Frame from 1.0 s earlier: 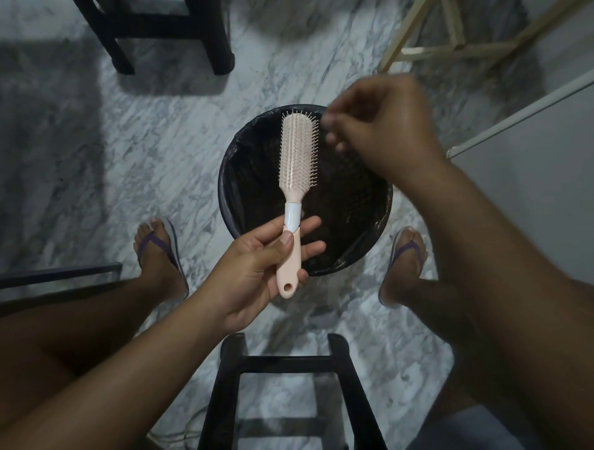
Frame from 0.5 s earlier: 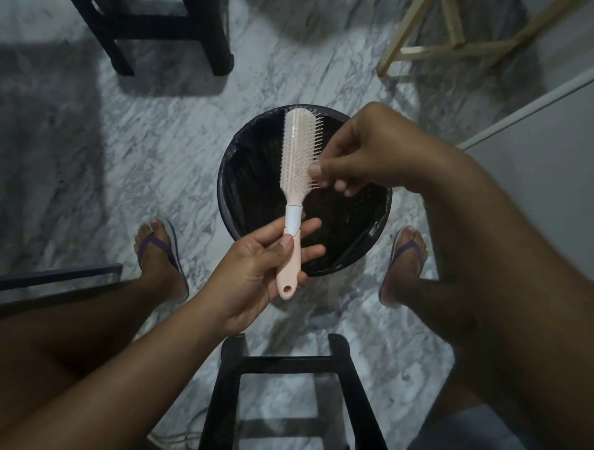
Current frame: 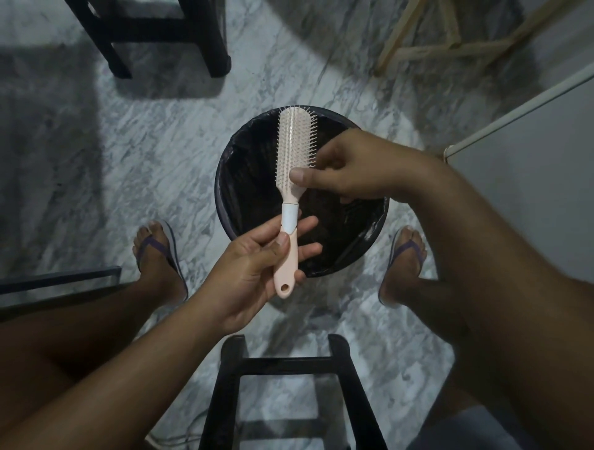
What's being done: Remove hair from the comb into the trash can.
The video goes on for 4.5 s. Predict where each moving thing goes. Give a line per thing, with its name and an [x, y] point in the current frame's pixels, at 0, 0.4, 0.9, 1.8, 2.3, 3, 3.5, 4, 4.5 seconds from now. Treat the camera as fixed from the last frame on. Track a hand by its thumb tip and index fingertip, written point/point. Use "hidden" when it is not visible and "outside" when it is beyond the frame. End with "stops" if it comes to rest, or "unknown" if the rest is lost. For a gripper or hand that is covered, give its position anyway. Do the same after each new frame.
pink hairbrush: [291, 197] [291, 201] [286, 206] [295, 210] [292, 209] [284, 202] [292, 208] [300, 220] [293, 216]
left hand: [290, 237]/[304, 212] [290, 242]/[304, 216] [288, 243]/[298, 218] [294, 249]/[307, 224] [293, 247]/[304, 224] [286, 240]/[298, 217] [291, 246]/[303, 223] [298, 255]/[311, 230] [292, 253]/[307, 230]
right hand: [287, 169]/[314, 190] [347, 58]/[346, 102] [274, 192]/[285, 160] [294, 164]/[324, 179] [307, 148]/[320, 138] [330, 171]/[320, 172] [309, 144]/[313, 143] [287, 159]/[297, 133] [360, 102]/[347, 105]

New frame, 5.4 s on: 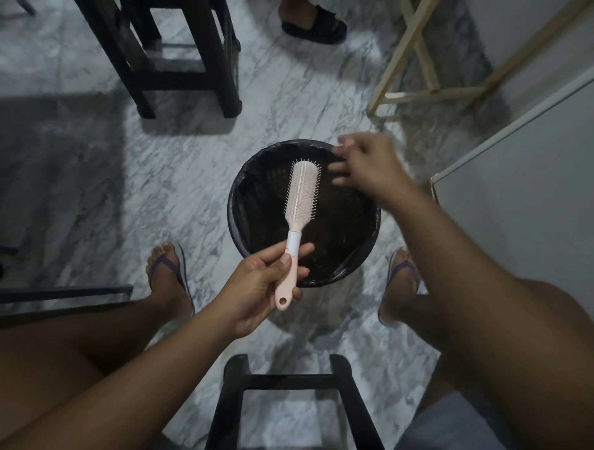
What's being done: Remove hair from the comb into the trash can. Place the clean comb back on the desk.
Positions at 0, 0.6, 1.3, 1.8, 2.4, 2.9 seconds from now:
pink hairbrush: [295, 230] [289, 241] [393, 155] hidden hidden hidden
left hand: [293, 258]/[306, 242] [286, 270]/[296, 260] [388, 195]/[392, 186] unknown
right hand: [346, 141]/[335, 149] [294, 196]/[292, 189] [416, 84]/[412, 84] unknown

